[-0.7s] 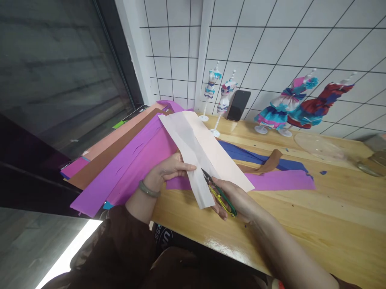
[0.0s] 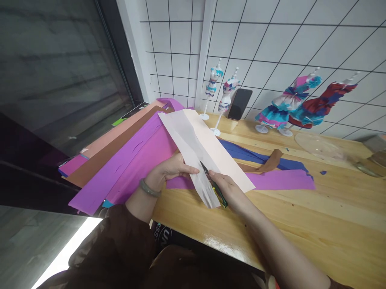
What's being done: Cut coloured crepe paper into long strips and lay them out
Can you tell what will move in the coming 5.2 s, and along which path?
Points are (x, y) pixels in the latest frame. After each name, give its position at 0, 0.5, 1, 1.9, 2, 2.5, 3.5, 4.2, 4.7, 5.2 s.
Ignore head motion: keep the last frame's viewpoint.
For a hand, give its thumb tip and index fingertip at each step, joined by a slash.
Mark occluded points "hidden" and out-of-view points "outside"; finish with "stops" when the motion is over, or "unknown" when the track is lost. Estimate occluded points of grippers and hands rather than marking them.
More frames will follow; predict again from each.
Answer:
green and yellow thread snips: (213, 185) (213, 183) (212, 183) (211, 183) (210, 183) (209, 178) (207, 176) (207, 177) (210, 187) (250, 175)
left hand: (199, 173)/(204, 162) (200, 173)/(206, 160) (200, 173)/(205, 158) (199, 163)/(201, 154) (198, 163)/(200, 152) (199, 166)/(201, 152) (200, 168)/(203, 156) (200, 169)/(203, 155) (195, 156)/(195, 151) (194, 155)/(193, 150)
right hand: (209, 170)/(204, 185) (209, 170)/(205, 185) (208, 171)/(201, 183) (206, 172)/(205, 187) (206, 172)/(204, 185) (205, 169)/(202, 182) (204, 168)/(204, 182) (204, 168)/(203, 181) (208, 175)/(211, 200) (241, 180)/(246, 181)

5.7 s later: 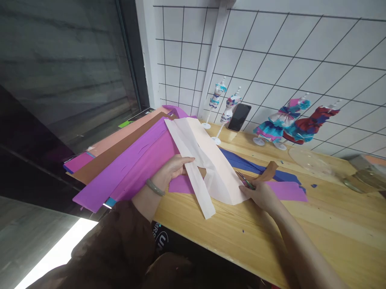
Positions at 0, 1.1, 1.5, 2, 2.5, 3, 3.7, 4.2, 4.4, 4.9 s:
green and yellow thread snips: (246, 181) (225, 200) (227, 205) (220, 194) (218, 191) (218, 189) (218, 189) (218, 190) (217, 188) (218, 193)
pale pink crepe paper sheet: (206, 161) (226, 177) (225, 178) (224, 177) stops
left hand: (196, 160)/(197, 155) (209, 176)/(211, 169) (210, 183)/(213, 172) (211, 183)/(213, 172) (210, 183)/(213, 172) (211, 182)/(214, 172) (210, 182)/(213, 172) (208, 171)/(208, 165) (208, 174)/(208, 166) (207, 174)/(208, 166)
right hand: (242, 186)/(245, 191) (226, 200)/(220, 210) (227, 200)/(231, 217) (223, 189)/(223, 208) (219, 187)/(223, 204) (219, 186)/(224, 203) (219, 186)/(224, 203) (218, 187)/(223, 203) (217, 186)/(224, 202) (221, 191)/(226, 209)

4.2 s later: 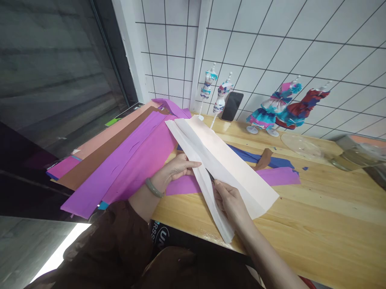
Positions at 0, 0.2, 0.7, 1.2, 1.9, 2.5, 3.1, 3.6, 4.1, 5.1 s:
green and yellow thread snips: (214, 182) (213, 181) (215, 186) (209, 174) (209, 173) (208, 173) (208, 173) (208, 173) (208, 173) (202, 164)
right hand: (215, 180)/(220, 194) (214, 179)/(221, 194) (218, 184)/(223, 200) (209, 172)/(214, 187) (209, 171)/(215, 186) (209, 170)/(213, 185) (209, 170)/(213, 184) (209, 171)/(214, 185) (208, 170)/(214, 184) (203, 163)/(210, 176)

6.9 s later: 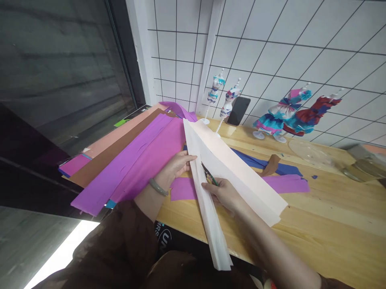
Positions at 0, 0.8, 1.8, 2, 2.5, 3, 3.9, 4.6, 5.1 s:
green and yellow thread snips: (211, 178) (213, 171) (210, 165) (209, 164) (209, 164) (210, 166) (212, 171) (206, 163) (205, 162)
left hand: (200, 158)/(200, 152) (196, 149)/(198, 146) (200, 156)/(199, 148) stops
right hand: (202, 183)/(212, 189) (214, 170)/(220, 184) (210, 161)/(207, 173) (210, 161)/(207, 174) (209, 161)/(214, 176) (211, 164)/(211, 178) (212, 168)/(213, 184) (208, 160)/(200, 171) (207, 160)/(199, 168)

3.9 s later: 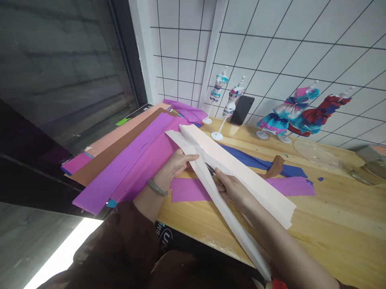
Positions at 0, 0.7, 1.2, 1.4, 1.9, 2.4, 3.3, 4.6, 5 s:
green and yellow thread snips: (213, 172) (208, 164) (207, 162) (207, 162) (207, 161) (207, 161) (212, 172) (202, 158) (201, 158)
right hand: (213, 169)/(214, 185) (209, 160)/(202, 171) (209, 160)/(201, 168) (209, 160)/(201, 169) (208, 159)/(201, 169) (208, 159)/(200, 168) (205, 175)/(211, 185) (203, 156)/(208, 170) (202, 155)/(202, 170)

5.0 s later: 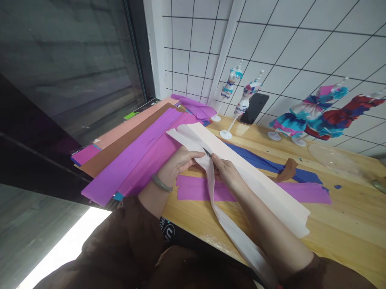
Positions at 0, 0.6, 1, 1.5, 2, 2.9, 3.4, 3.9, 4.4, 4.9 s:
green and yellow thread snips: (210, 157) (210, 157) (211, 157) (214, 165) (209, 158) (204, 151) (203, 149) (203, 149) (204, 152) (213, 171)
left hand: (206, 155)/(207, 144) (206, 155)/(207, 145) (206, 155)/(206, 144) (197, 144)/(197, 139) (198, 145)/(197, 138) (198, 146)/(196, 140) (197, 147)/(196, 140) (197, 147)/(196, 140) (197, 147)/(196, 141) (190, 140)/(189, 138)
right hand: (211, 154)/(210, 169) (211, 155)/(209, 168) (210, 162)/(217, 175) (210, 167)/(212, 176) (211, 156)/(212, 171) (205, 150)/(205, 166) (204, 148)/(205, 164) (204, 150)/(201, 162) (204, 151)/(200, 163) (206, 177)/(213, 181)

